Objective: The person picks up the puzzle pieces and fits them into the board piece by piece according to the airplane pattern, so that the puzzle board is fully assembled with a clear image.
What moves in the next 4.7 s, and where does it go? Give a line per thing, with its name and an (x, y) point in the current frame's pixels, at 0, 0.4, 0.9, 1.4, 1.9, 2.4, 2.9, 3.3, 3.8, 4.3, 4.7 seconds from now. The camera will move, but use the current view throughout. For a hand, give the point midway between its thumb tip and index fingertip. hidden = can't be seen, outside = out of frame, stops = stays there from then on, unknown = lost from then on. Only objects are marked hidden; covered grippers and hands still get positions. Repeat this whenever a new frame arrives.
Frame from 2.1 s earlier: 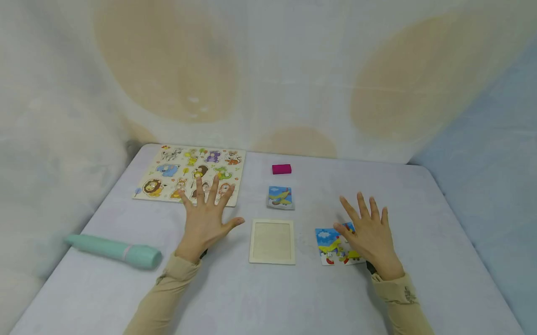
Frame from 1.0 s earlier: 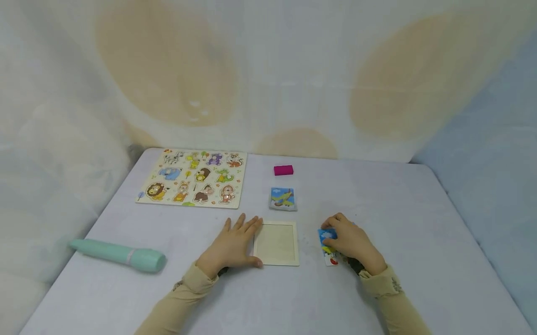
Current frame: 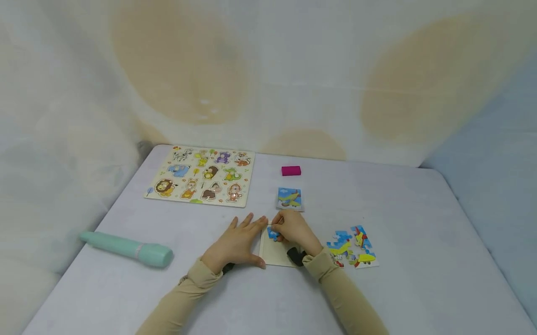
blue sky edge puzzle piece: (342, 235) (342, 235) (342, 235) (343, 235) (343, 234) (287, 231) stops
red airplane tail puzzle piece: (358, 233) (358, 233) (358, 233) (358, 233) (358, 233) (358, 233) (358, 233) (358, 233) (361, 231) (363, 229) (338, 216)
right hand: (273, 227) (272, 223) (272, 222) (331, 228) (344, 234) (292, 227) (283, 229) (282, 228) (337, 218) (359, 235) (334, 220)

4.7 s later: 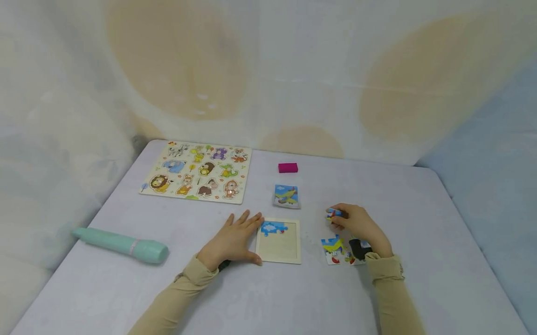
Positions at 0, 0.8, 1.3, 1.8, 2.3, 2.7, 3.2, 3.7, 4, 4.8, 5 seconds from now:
red airplane tail puzzle piece: (335, 213) (290, 229) stops
blue and yellow edge puzzle piece: (330, 245) (330, 245) (330, 245) (330, 245) (331, 240) (334, 236) (334, 233) (337, 231) (318, 221) (266, 238) (265, 237)
right hand: (330, 218) (293, 226) (308, 226) (332, 242) (332, 244) (333, 236) (335, 234) (337, 232) (317, 221) (270, 238) (273, 237)

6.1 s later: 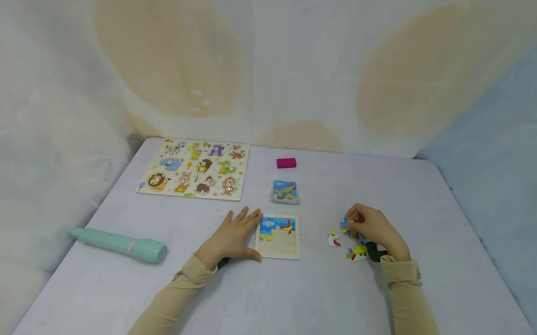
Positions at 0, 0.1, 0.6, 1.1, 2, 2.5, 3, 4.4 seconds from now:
yellow fuselage center puzzle piece: (347, 226) (345, 223) (303, 238) (276, 237) stops
blue rear fuselage puzzle piece: (361, 237) (361, 237) (361, 237) (361, 237) (356, 230) (354, 226) (318, 216) (291, 236)
right hand: (346, 223) (344, 221) (304, 230) (279, 230) (336, 218) (353, 229) (318, 222) (288, 230)

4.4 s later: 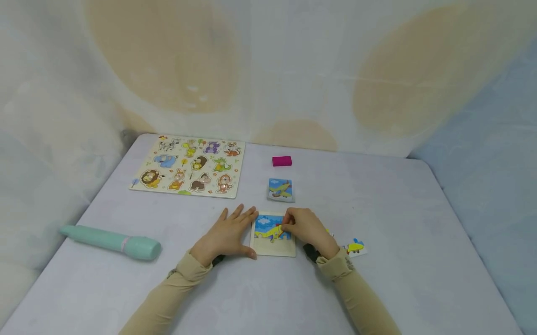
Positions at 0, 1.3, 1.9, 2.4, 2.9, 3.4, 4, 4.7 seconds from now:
white and red corner puzzle piece: hidden (302, 233) (262, 244) stops
airplane nose edge puzzle piece: (344, 251) (344, 251) (344, 251) (344, 251) (344, 251) (344, 251) (341, 245) (337, 238)
yellow wing corner puzzle piece: (357, 248) (357, 248) (357, 248) (357, 248) (357, 248) (357, 248) (353, 243) (348, 237)
right hand: (284, 228) (304, 231) (262, 238) (261, 242) (262, 238) (262, 238) (305, 227) (339, 240)

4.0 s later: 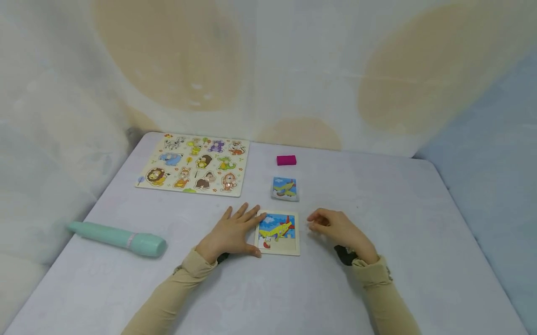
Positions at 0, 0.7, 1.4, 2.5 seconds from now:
airplane nose edge puzzle piece: (345, 244) (341, 237) (307, 223) (276, 243)
yellow wing corner puzzle piece: (357, 242) (353, 237) hidden (326, 222)
right hand: (310, 226) (343, 239) (308, 224) (310, 225)

